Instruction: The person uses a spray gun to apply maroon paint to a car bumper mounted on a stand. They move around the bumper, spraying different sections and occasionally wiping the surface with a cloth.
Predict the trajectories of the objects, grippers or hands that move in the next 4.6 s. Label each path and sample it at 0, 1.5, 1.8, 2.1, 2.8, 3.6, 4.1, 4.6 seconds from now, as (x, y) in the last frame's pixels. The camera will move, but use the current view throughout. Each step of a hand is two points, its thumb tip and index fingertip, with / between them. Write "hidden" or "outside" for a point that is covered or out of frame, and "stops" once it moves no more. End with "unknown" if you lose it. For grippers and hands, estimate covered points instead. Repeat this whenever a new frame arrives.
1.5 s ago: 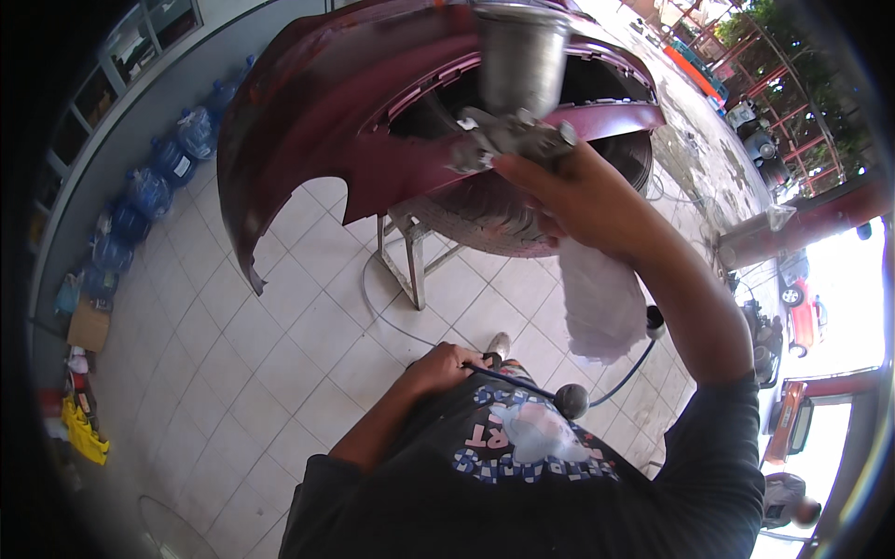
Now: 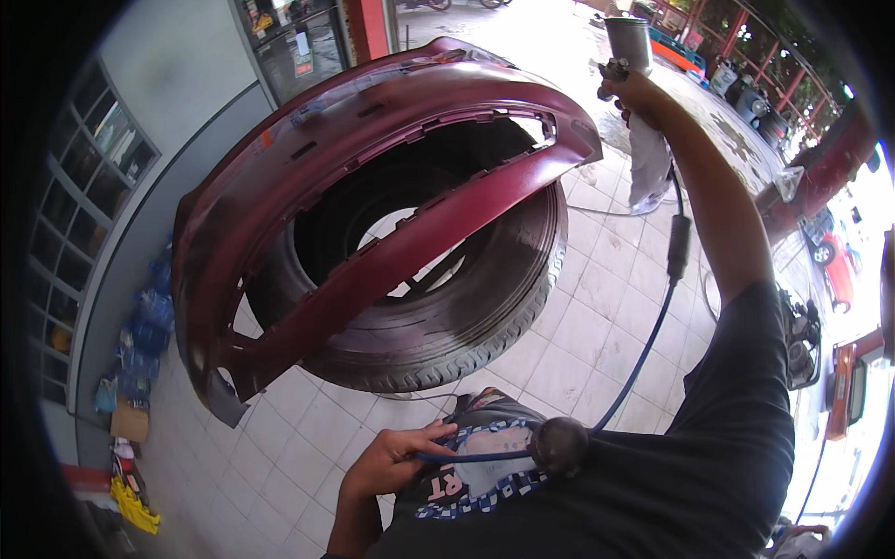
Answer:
metal spray gun with paint cup: (625, 59) (180, 316) (241, 185) (397, 68) (612, 64) (584, 41) (334, 63) (140, 270)
white cloth: (647, 165) (290, 435) (363, 326) (488, 220) (632, 157) (611, 140) (460, 171) (249, 338)
blue air hose with round filter: (559, 447) outside (441, 555) (470, 532) (624, 393) (621, 415) (523, 542) outside
left hand: (427, 464)/(454, 450) (336, 529)/(357, 528) (332, 529)/(351, 527) (337, 518)/(365, 519) (451, 448)/(493, 432) (451, 457)/(485, 445) (383, 510)/(408, 514) (350, 531)/(367, 542)
right hand: (595, 82)/(606, 93) (192, 362)/(207, 354) (240, 239)/(268, 228) (375, 115)/(407, 123) (592, 81)/(598, 89) (561, 48)/(572, 70) (318, 93)/(374, 104) (140, 290)/(173, 282)

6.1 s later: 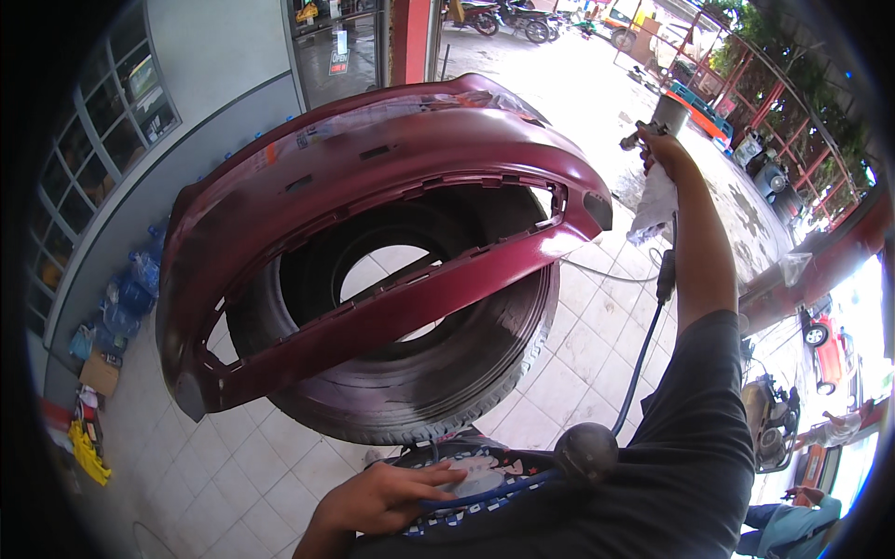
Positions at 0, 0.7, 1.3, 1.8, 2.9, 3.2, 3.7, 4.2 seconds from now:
metal spray gun with paint cup: (660, 127) (548, 61) (271, 78) (187, 115) (621, 78) (542, 49) (289, 59) (134, 180)
white cloth: (653, 204) (568, 171) (316, 226) (259, 233) (609, 176) (558, 149) (362, 148) (200, 241)
blue air hose with round filter: (586, 454) (524, 526) outside outside (553, 433) (536, 448) (416, 533) outside
left hand: (419, 509)/(458, 497) (354, 523)/(400, 529) (281, 546)/(307, 556) (277, 542)/(304, 555) (432, 507)/(452, 486) (409, 514)/(431, 487) (322, 537)/(338, 534) (293, 547)/(305, 552)
right hand: (636, 127)/(640, 146) (521, 78)/(526, 84) (251, 149)/(275, 138) (167, 163)/(196, 163) (587, 93)/(599, 96) (509, 71)/(528, 89) (278, 96)/(299, 102) (131, 209)/(149, 208)

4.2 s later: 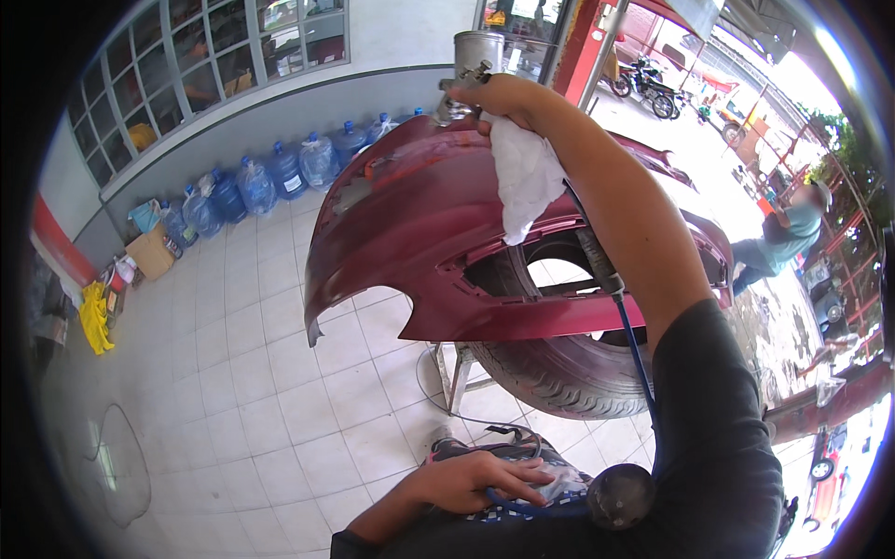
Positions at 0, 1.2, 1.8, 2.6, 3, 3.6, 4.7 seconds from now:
metal spray gun with paint cup: (473, 73) (767, 312) (743, 328) (729, 341) (708, 329) (730, 327) (711, 270)
white cloth: (523, 175) (736, 359) (725, 361) (732, 378) (709, 364) (746, 363) (730, 284)
blue air hose with round filter: (621, 496) (735, 463) (750, 424) (763, 415) (734, 406) (737, 405) (728, 341)
left hand: (499, 503)/(547, 499) (704, 448)/(717, 451) (724, 399)/(737, 408) (760, 413)/(762, 414) (748, 421)/(750, 421) (718, 404)/(719, 400) (728, 360)/(727, 355)
right hand: (453, 93)/(464, 107) (753, 312)/(752, 314) (733, 329)/(735, 325) (728, 350)/(726, 340) (707, 334)/(705, 328) (733, 341)/(727, 334) (719, 282)/(711, 276)

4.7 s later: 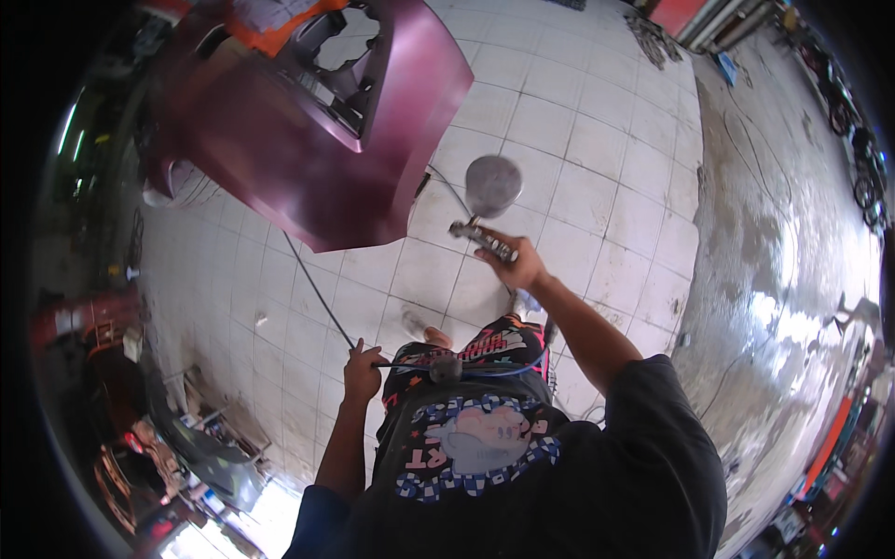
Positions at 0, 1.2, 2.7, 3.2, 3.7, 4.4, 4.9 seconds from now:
metal spray gun with paint cup: (487, 218) (457, 224) (496, 142) (427, 244) (515, 85) (497, 85) (416, 251)
white cloth: (526, 300) (506, 326) (541, 259) (489, 337) (552, 215) (535, 219) (468, 359)
blue air hose with round filter: (445, 370) (430, 380) (417, 345) (395, 370) (404, 340) (400, 335) (380, 390)
left hand: (371, 366)/(386, 363) (358, 379)/(371, 379) (344, 353)/(351, 355) (333, 368)/(338, 369) (335, 354)/(341, 351) (332, 348)/(336, 347) (318, 376)/(323, 380)
right hand: (478, 255)/(478, 229) (453, 266)/(453, 231) (482, 189)/(486, 154) (431, 286)/(430, 258) (499, 126)/(512, 131) (479, 133)/(484, 107) (410, 295)/(413, 262)

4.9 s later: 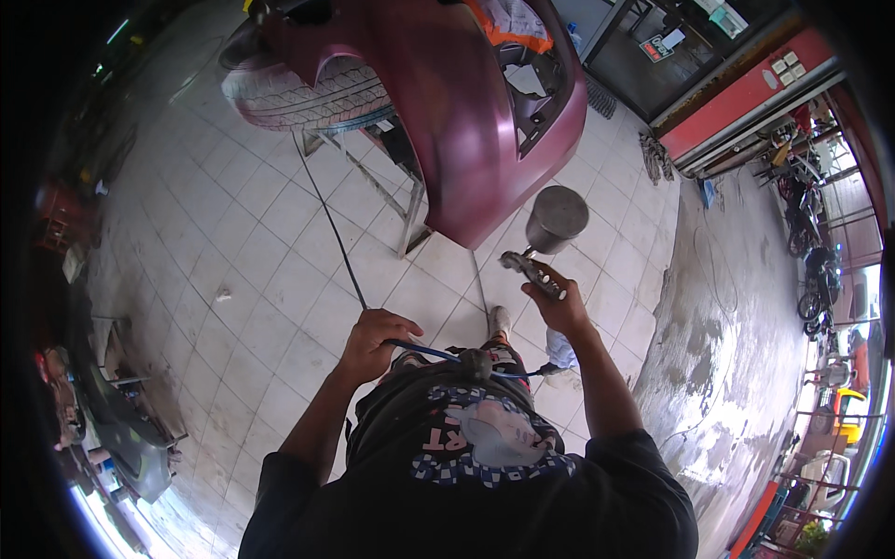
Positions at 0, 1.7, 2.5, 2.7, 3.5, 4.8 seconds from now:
metal spray gun with paint cup: (543, 252) (543, 204) (535, 172) (566, 150) (575, 114) (522, 58)
white cloth: (559, 348) (576, 330) (571, 306) (581, 283) (592, 242) (550, 189)
blue air hose with round filter: (475, 365) (439, 357) (379, 360) (390, 357) (386, 344) (331, 295)
left hand: (396, 342)/(405, 346) (358, 301)/(375, 307) (314, 283)/(317, 281) (322, 283)/(327, 284) (318, 257)/(323, 264) (285, 211)/(284, 214)
right hand: (525, 285)/(530, 261) (528, 252)/(532, 223) (523, 212)/(524, 191) (546, 185)/(545, 173) (550, 148)/(547, 136) (506, 92)/(509, 95)

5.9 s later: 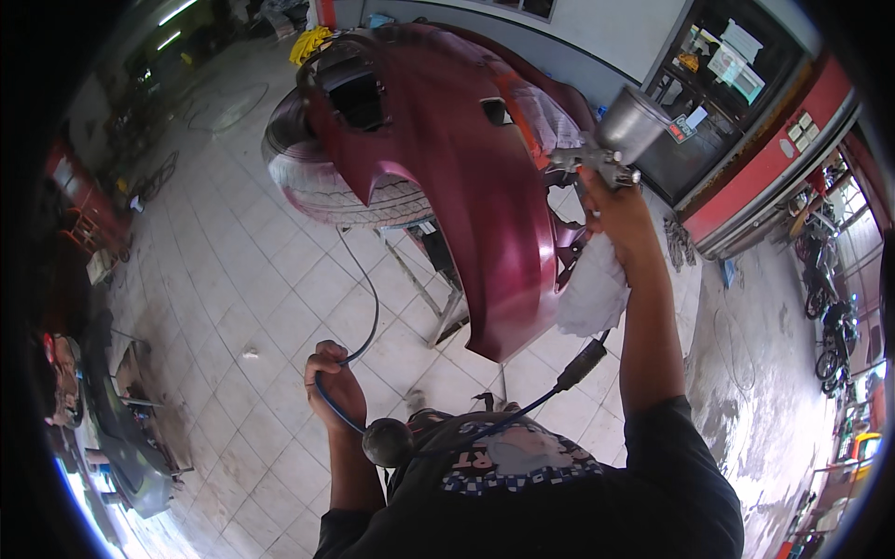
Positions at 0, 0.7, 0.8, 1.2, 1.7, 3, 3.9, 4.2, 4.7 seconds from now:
metal spray gun with paint cup: (608, 151) (579, 121) (609, 128) (613, 111) (577, 83) (631, 168) (630, 202) (638, 189) (642, 220)
white cloth: (593, 288) (577, 263) (601, 252) (602, 230) (573, 193) (672, 274) (625, 309) (608, 294) (643, 341)
blue air hose with round filter: (387, 443) (393, 454) (414, 447) (457, 450) (454, 438) (552, 447) (533, 451) (501, 449) (506, 434)
left hand: (323, 368)/(333, 373) (327, 380)/(339, 388) (341, 380)/(352, 390) (384, 384)/(391, 396) (370, 395)/(379, 409) (496, 439)/(492, 436) (470, 418)/(462, 426) (435, 415)/(432, 426) (429, 403)/(427, 410)
right hand: (584, 171)/(583, 179) (555, 141)/(557, 152) (582, 144)/(585, 155) (586, 125)/(582, 134) (544, 96)/(543, 97) (626, 203)/(629, 207) (611, 224)/(605, 226) (613, 200)/(616, 204) (622, 251)/(629, 234)

